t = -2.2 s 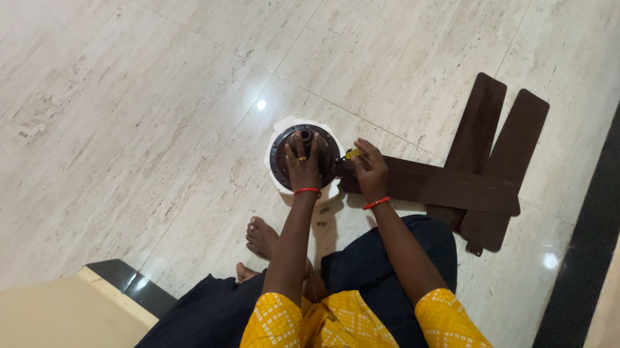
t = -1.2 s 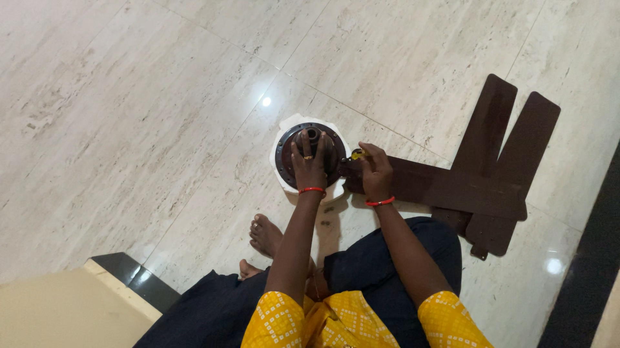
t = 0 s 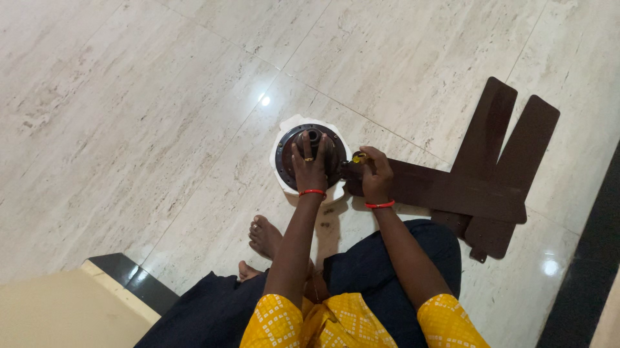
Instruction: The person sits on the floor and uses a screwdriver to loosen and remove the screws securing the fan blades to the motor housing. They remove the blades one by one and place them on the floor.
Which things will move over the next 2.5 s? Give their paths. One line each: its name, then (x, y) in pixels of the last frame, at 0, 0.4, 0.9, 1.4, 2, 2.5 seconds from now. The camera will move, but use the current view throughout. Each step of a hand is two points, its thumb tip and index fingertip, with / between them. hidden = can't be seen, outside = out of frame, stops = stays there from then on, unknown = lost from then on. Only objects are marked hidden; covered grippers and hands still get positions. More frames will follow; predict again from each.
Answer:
yellow-handled screwdriver: (356, 159) (358, 160) (386, 197) (381, 194) (380, 219) (385, 224)
left hand: (322, 167)/(326, 136) (317, 169)/(325, 136) (324, 166)/(326, 139) (324, 169)/(325, 139) (318, 202)/(307, 172) (314, 222)/(310, 207)
right hand: (361, 160)/(363, 150) (361, 162)/(363, 153) (348, 165)/(353, 158) (346, 165)/(346, 160) (339, 200)/(342, 197) (350, 206)/(345, 203)

